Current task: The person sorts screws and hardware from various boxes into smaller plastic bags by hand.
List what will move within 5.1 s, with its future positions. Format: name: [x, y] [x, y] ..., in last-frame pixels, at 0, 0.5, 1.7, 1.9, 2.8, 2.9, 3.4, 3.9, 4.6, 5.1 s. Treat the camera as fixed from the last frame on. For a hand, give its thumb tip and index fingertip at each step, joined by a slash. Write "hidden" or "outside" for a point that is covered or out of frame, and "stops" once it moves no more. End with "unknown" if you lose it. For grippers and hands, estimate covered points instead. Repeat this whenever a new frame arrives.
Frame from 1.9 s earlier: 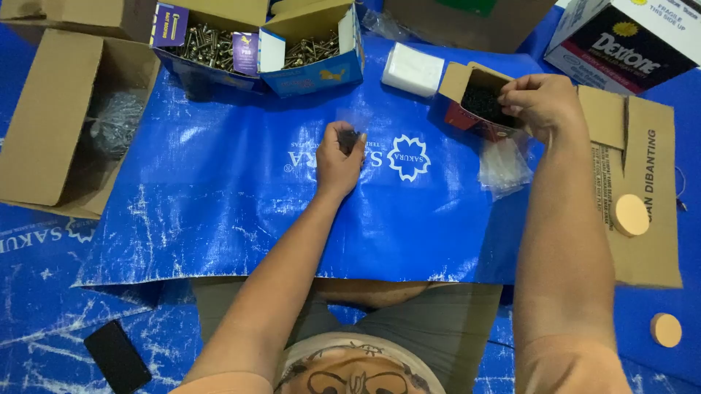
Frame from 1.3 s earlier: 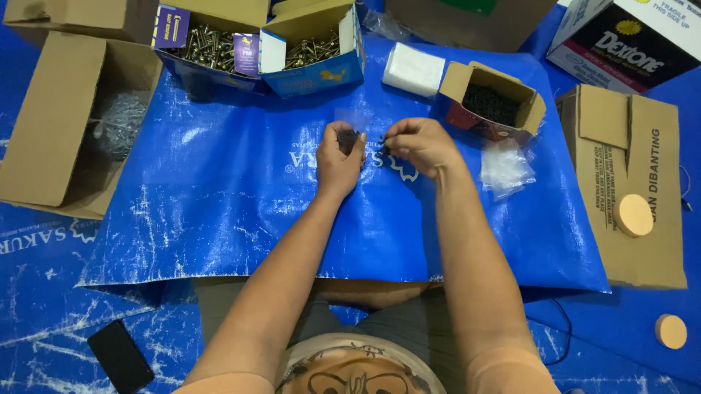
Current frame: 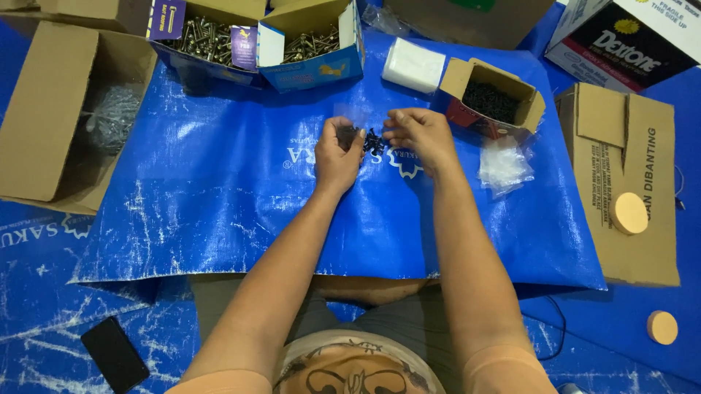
small clear plastic bag of black screws: [346, 135] [363, 130] [401, 133] [404, 134] [404, 131] [404, 131] [404, 130] [408, 134] stops
left hand: [362, 131]/[351, 127] [368, 143]/[351, 112] [376, 138]/[371, 125] [395, 136]/[408, 120] [411, 130]/[392, 128] [412, 131]/[406, 124] [424, 102]/[414, 100] [372, 154]/[370, 142] [382, 123]/[380, 118] [416, 114]/[420, 113]
right hand: [399, 114]/[391, 113] [350, 132]/[354, 119] [379, 130]/[391, 124] [377, 134]/[389, 125] [403, 120]/[390, 123] [389, 126]/[388, 124] [386, 130]/[395, 113] [385, 129]/[399, 126] [384, 130]/[396, 128] [382, 125]/[391, 123]

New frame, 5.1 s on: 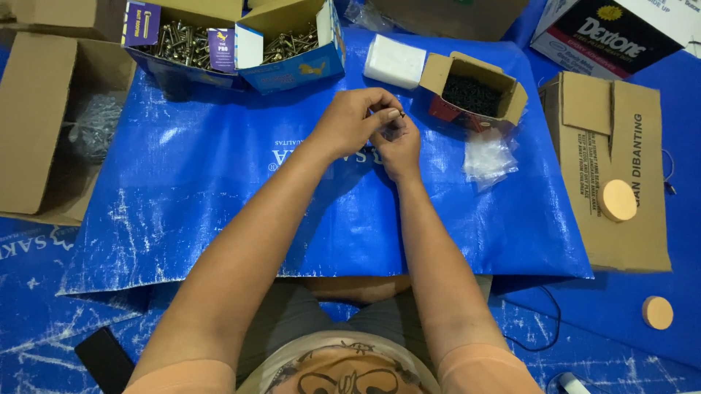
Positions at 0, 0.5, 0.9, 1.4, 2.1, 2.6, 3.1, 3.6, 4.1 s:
left hand: [394, 112]/[399, 111] [392, 111]/[398, 110] [390, 113]/[393, 110] [397, 117]/[390, 114] [394, 110]/[397, 112] [397, 116]/[399, 106] [359, 129]/[372, 124] [366, 129]/[367, 137] [366, 131]/[365, 128]

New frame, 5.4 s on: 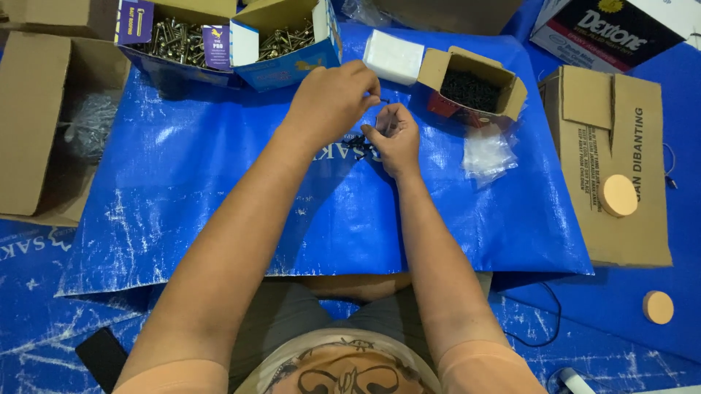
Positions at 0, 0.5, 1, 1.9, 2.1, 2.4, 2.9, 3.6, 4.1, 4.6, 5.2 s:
small clear plastic bag of black screws: [388, 127] [390, 128] [389, 131] [389, 127] [389, 128] [389, 128] [388, 129] [390, 127] [389, 122] [366, 120] [326, 133]
left hand: [376, 94]/[369, 94] [386, 114]/[385, 112] [384, 121]/[386, 113] [350, 146]/[350, 133] [353, 146]/[348, 135] [351, 142]/[349, 137] [361, 102]/[365, 96] [394, 106]/[401, 99] [358, 118]/[369, 88] [367, 135]/[359, 99] [350, 130]/[322, 115]
right hand: [364, 128]/[378, 118] [354, 123]/[375, 118] [351, 128]/[372, 122] [364, 129]/[377, 124] [362, 129]/[377, 124] [365, 128]/[377, 124] [365, 127]/[377, 123] [368, 126]/[377, 133] [366, 123]/[383, 112] [364, 117]/[377, 83] [367, 160]/[362, 130]

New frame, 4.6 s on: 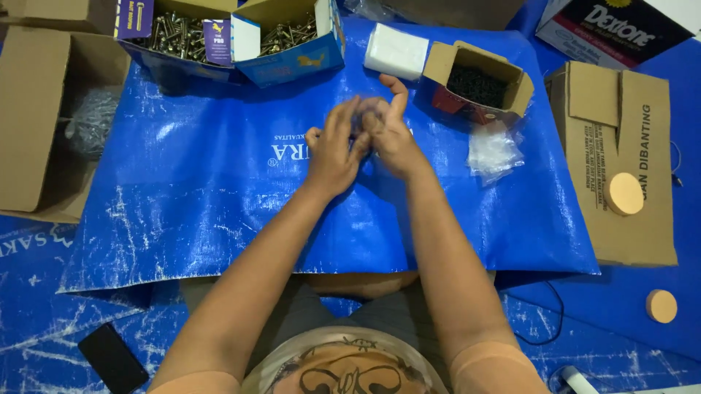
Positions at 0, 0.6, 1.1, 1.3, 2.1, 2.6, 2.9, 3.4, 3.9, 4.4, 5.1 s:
small clear plastic bag of black screws: [367, 118] [327, 132] [333, 133] [340, 133] [333, 140] stops
left hand: [368, 134]/[360, 97] [350, 129]/[322, 113] [352, 130]/[331, 111] [356, 137]/[340, 112] [352, 138]/[341, 133] [355, 142]/[342, 144] stops
right hand: [365, 116]/[378, 81] [368, 159]/[363, 129] [370, 141]/[363, 110] [340, 139]/[342, 110] [355, 121]/[353, 94] [371, 152]/[367, 144] [375, 152]/[372, 144] [378, 132]/[374, 121] [360, 132]/[348, 131] [348, 130]/[342, 123] [343, 126]/[341, 111]

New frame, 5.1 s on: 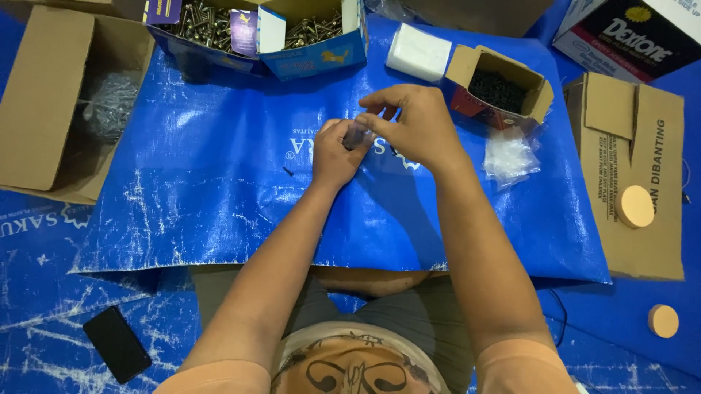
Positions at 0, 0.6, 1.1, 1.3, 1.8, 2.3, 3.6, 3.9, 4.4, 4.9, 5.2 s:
right hand: [366, 121]/[365, 106] [391, 155]/[380, 121] [395, 142]/[378, 134] [390, 144]/[382, 141] [390, 135]/[383, 124] [374, 124]/[377, 113] [384, 150]/[376, 142] [385, 154]/[381, 143] [383, 154]/[374, 134] [385, 153]/[380, 144] [384, 152]/[381, 144]

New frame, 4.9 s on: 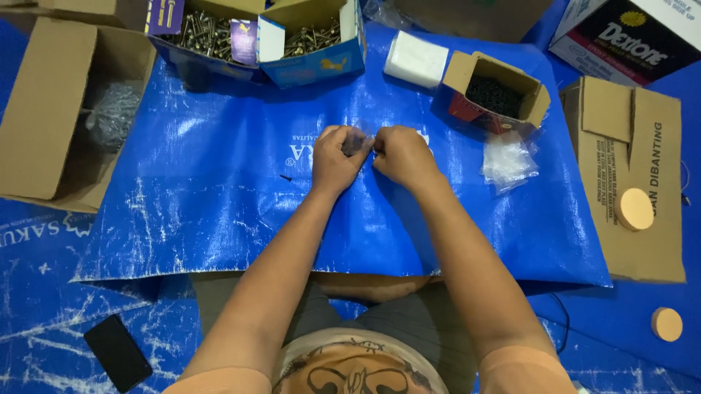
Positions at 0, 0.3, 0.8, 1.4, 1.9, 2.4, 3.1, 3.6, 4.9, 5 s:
small clear plastic bag of black screws: [354, 143] [354, 145] [353, 145] [355, 144] [353, 143] [354, 140] [374, 139] stops
handful of small black screws: [379, 144] [379, 143] [380, 139] [371, 123] [369, 122] hidden hidden hidden hidden hidden
left hand: [373, 142]/[361, 142] [373, 145]/[361, 143] [374, 144]/[361, 144] [373, 145]/[361, 145] [373, 145]/[361, 144] [376, 152]/[355, 138] [359, 181]/[347, 117] [285, 185]/[282, 180] [377, 114]/[389, 113] [386, 116]/[389, 114]
right hand: [384, 158]/[380, 149] [384, 157]/[381, 149] [391, 150]/[384, 141] [371, 130]/[369, 116] [373, 133]/[368, 115] [363, 153]/[382, 113] [386, 107]/[391, 116] [344, 141]/[368, 133] [346, 140]/[361, 132] [346, 140]/[361, 131]

